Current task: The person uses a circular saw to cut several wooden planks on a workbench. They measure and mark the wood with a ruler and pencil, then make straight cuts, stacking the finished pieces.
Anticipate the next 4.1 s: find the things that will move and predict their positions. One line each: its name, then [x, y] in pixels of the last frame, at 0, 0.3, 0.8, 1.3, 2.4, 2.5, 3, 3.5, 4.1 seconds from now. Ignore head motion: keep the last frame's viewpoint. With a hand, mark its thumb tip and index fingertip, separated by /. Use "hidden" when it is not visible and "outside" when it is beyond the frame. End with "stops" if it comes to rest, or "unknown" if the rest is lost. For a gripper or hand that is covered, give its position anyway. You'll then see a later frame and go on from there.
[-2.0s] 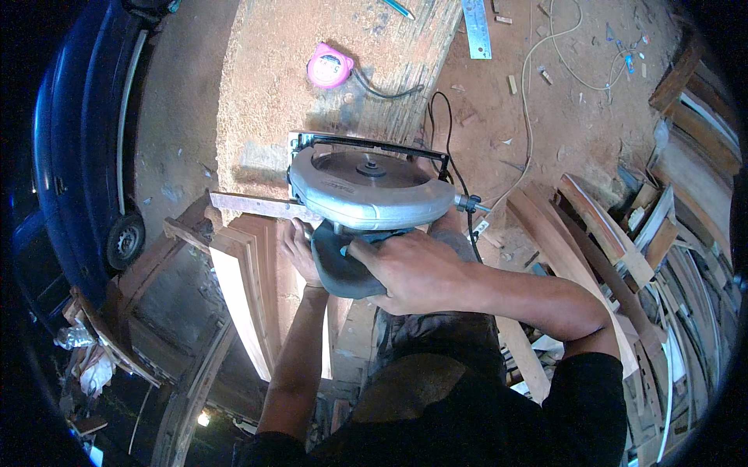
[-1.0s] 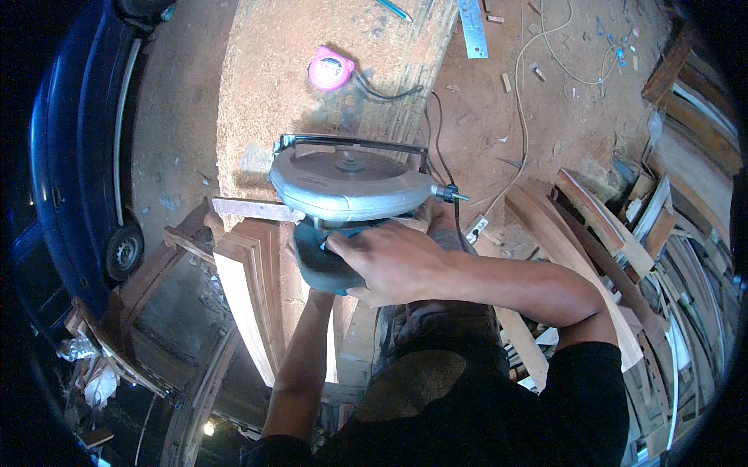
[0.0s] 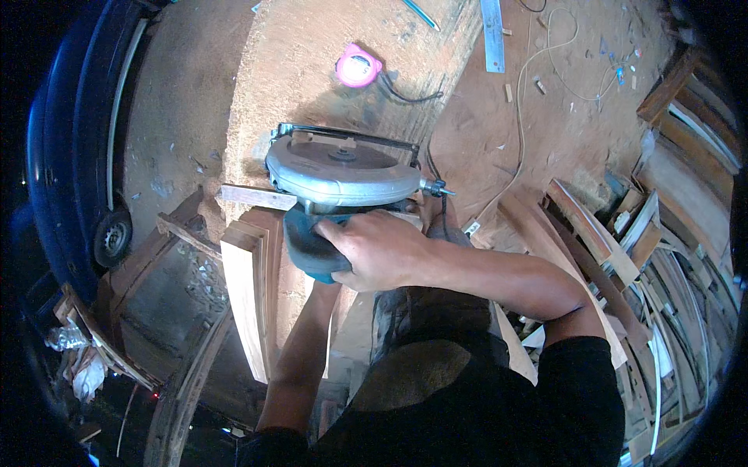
teal and silver circular saw: [339, 195] [314, 191] [208, 192] outside outside stops
cross-shaped wooden saw guide: [271, 200] [268, 198] [308, 194] [329, 193] [318, 182] [314, 181] [425, 79] [352, 124] [398, 144]
pale curved wooden plank: [334, 313] [341, 301] [309, 301] [321, 289] [320, 291] [318, 291] [158, 425] [263, 308] [327, 250]
left hand: [344, 226]/[312, 208] [346, 222]/[313, 204] [364, 234]/[326, 211] [373, 234]/[330, 207] [353, 263]/[312, 245] [348, 278]/[308, 262] [181, 429]/[169, 424] [243, 391]/[243, 373] [315, 334]/[332, 321]
right hand: [342, 275]/[329, 231] [331, 270]/[319, 226] [353, 215]/[342, 154] [420, 22]/[418, 14] [391, 208]/[381, 169] [393, 211]/[385, 173] [441, 227]/[465, 179] [432, 237]/[445, 195] [446, 229]/[458, 192]

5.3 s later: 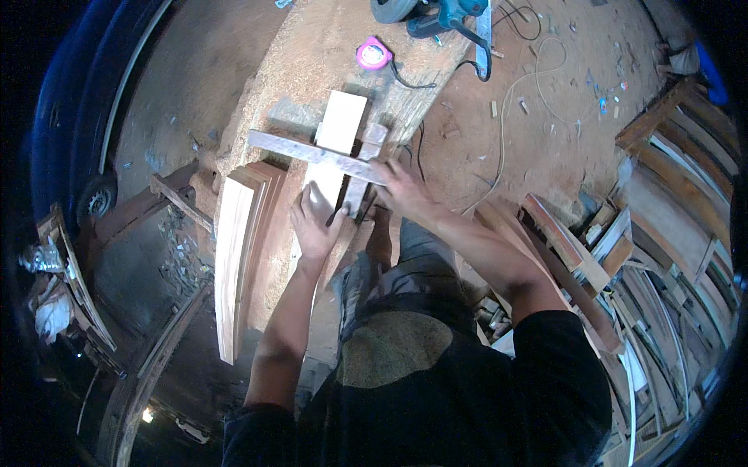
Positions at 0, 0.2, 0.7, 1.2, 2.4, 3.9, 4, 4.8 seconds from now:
teal and silver circular saw: [430, 14] [430, 14] outside outside [408, 151] [416, 148] [413, 148] [401, 150]
cross-shaped wooden saw guide: [327, 159] [321, 162] [327, 163] [326, 158] [303, 161] [317, 164] [315, 163] [290, 161]
left hand: [345, 212]/[309, 186] [359, 193]/[319, 164] [364, 192]/[318, 167] [361, 190]/[317, 163] [332, 189]/[301, 170] [354, 192]/[306, 166] [353, 192]/[305, 167] [328, 191]/[311, 173]
right hand: [379, 189]/[375, 164] [370, 186]/[363, 161] [435, 42]/[434, 33] outside [397, 218]/[394, 186] [415, 220]/[408, 184] [411, 219]/[404, 185] [393, 221]/[383, 181]

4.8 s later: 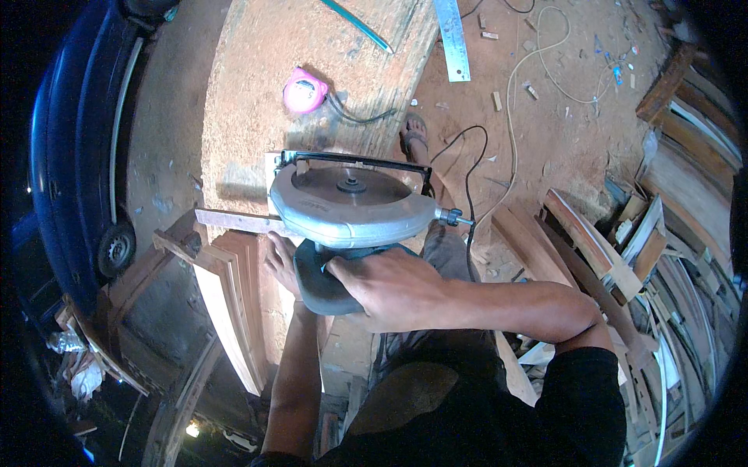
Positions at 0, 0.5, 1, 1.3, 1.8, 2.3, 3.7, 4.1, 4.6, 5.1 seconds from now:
teal and silver circular saw: [348, 225] [342, 226] [339, 226] [334, 224] [363, 227] [339, 226] [297, 218] [285, 216] [276, 211] outside
cross-shaped wooden saw guide: [259, 223] [257, 223] [257, 224] [251, 223] [272, 224] [255, 224] [245, 220] [239, 217] [234, 213] [294, 217]
pale curved wooden plank: [292, 301] [291, 303] [291, 304] [290, 303] [290, 299] [289, 305] [294, 300] [297, 302] [298, 303] [313, 293]
left hand: [307, 246]/[283, 232] [313, 245]/[285, 231] [316, 246]/[272, 234] [316, 248]/[282, 232] [314, 246]/[273, 231] [317, 247]/[278, 232] [318, 241]/[279, 225] [321, 239]/[281, 221] [326, 235]/[285, 214] [340, 248]/[289, 228]
right hand: [355, 310]/[339, 261] [344, 309]/[330, 260] [338, 309]/[324, 259] [339, 311]/[318, 256] [368, 317]/[355, 267] [341, 310]/[324, 256] [296, 297]/[288, 248] [284, 293]/[277, 245] [277, 287]/[270, 241] [329, 22]/outside

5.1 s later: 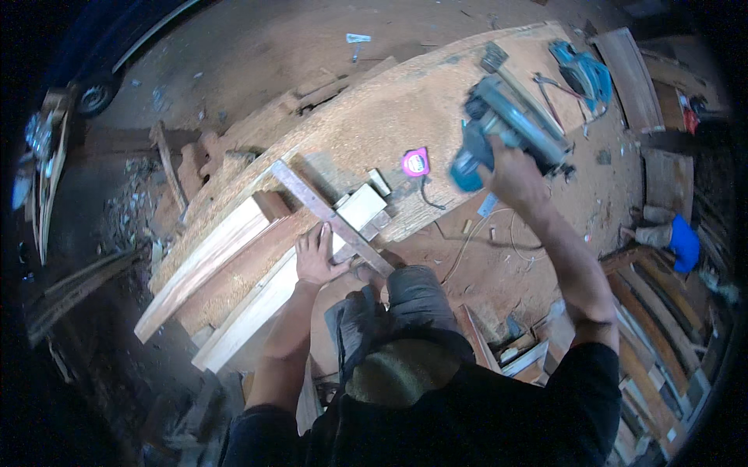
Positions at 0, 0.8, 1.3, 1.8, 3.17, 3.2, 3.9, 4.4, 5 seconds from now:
cross-shaped wooden saw guide: [333, 219] [331, 262] [251, 269] [355, 153] [242, 129] [244, 122] [247, 120] [326, 117] [434, 191]
pale curved wooden plank: [280, 280] [281, 279] [281, 279] [269, 292] [190, 273] [191, 265] [199, 277] [192, 258] [192, 258]
pale curved wooden plank: hidden hidden hidden [183, 361] [183, 361] [183, 361] [183, 361] [183, 361] [263, 294]
left hand: [349, 261]/[325, 225] [346, 315]/[334, 296] [287, 311]/[271, 300] [266, 312]/[240, 290] [142, 321]/[139, 324] [142, 320]/[141, 325] [146, 326]/[151, 333] [217, 315]/[205, 305] [274, 301]/[257, 272]
right hand: [483, 166]/[491, 146] [382, 188]/[385, 172] [419, 270]/[431, 256] [372, 206]/[385, 194] [271, 188]/[281, 183] [272, 185]/[282, 180] [275, 184]/[296, 175] [315, 206]/[328, 205] [438, 261]/[443, 253]

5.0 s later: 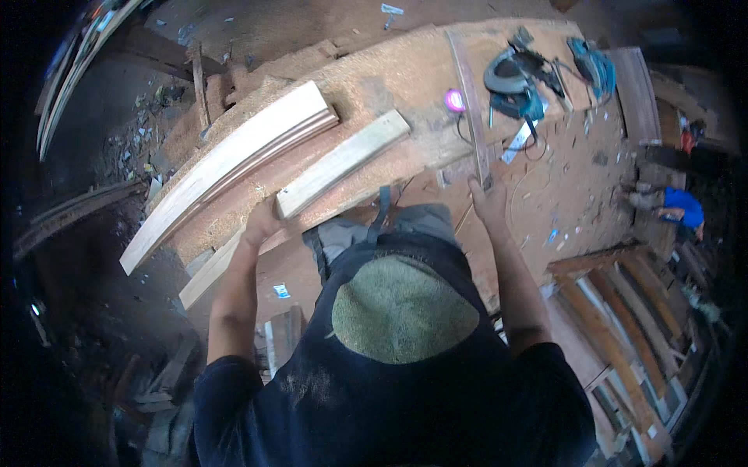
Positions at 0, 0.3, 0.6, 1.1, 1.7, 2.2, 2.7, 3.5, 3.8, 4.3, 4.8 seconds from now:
cross-shaped wooden saw guide: [472, 117] [496, 117] [499, 110] [483, 95] [410, 68] [515, 116] [532, 120] [489, 64] [432, 70] [416, 126] [377, 133]
pale curved wooden plank: [292, 200] [293, 196] [296, 200] [244, 246] [131, 260] [208, 247] [233, 206] [300, 194] [297, 194] [316, 177] [332, 164]
left hand: [291, 222]/[277, 193] [280, 224]/[277, 191] [295, 220]/[272, 195] [274, 222]/[256, 193] [68, 364]/[54, 306] [102, 322]/[106, 277] [123, 288]/[124, 258] [216, 246]/[223, 239] [246, 240]/[256, 231] [353, 173]/[338, 150] [384, 175]/[378, 135]
right hand: [471, 178]/[475, 173] [488, 173]/[492, 170] [488, 175]/[491, 167] [482, 151]/[486, 142] [398, 144]/[402, 131] [440, 119]/[446, 117] [447, 132]/[457, 124] [426, 111]/[425, 110] [425, 122]/[429, 112] [424, 175]/[437, 172] [416, 159]/[426, 148]

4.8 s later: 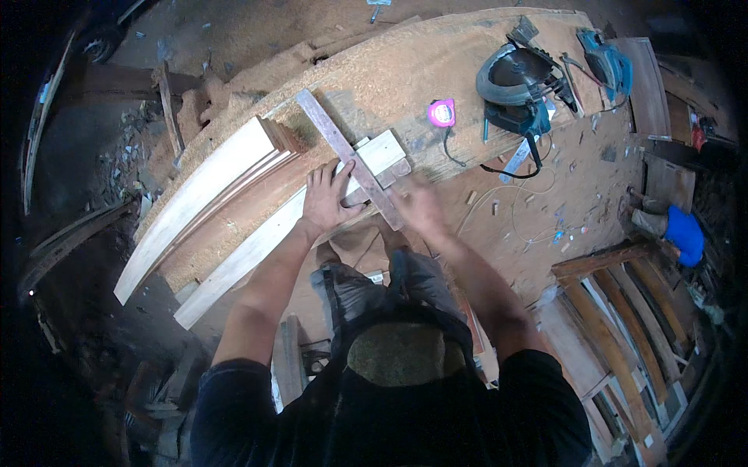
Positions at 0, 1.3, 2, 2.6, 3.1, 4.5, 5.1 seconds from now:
teal and silver circular saw: [518, 91] [418, 201] [400, 198] [393, 189] [380, 177] [417, 145] [517, 88]
cross-shaped wooden saw guide: [351, 160] [348, 152] [343, 153] [338, 146] [339, 142] [354, 160] [374, 166]
pale curved wooden plank: [283, 224] [271, 232] [268, 235] [265, 236] [259, 242] [264, 239] [268, 240]
left hand: [360, 208]/[351, 163] [355, 212]/[348, 166] [354, 213]/[344, 167] [353, 204]/[347, 169] [354, 204]/[350, 169] [355, 211]/[346, 172] [375, 215]/[371, 198]
right hand: [396, 190]/[409, 175] [424, 236]/[429, 223] [406, 238]/[411, 222] [399, 228]/[404, 213] [396, 212]/[398, 198] [436, 158]/[438, 139] [482, 126]/[487, 120]

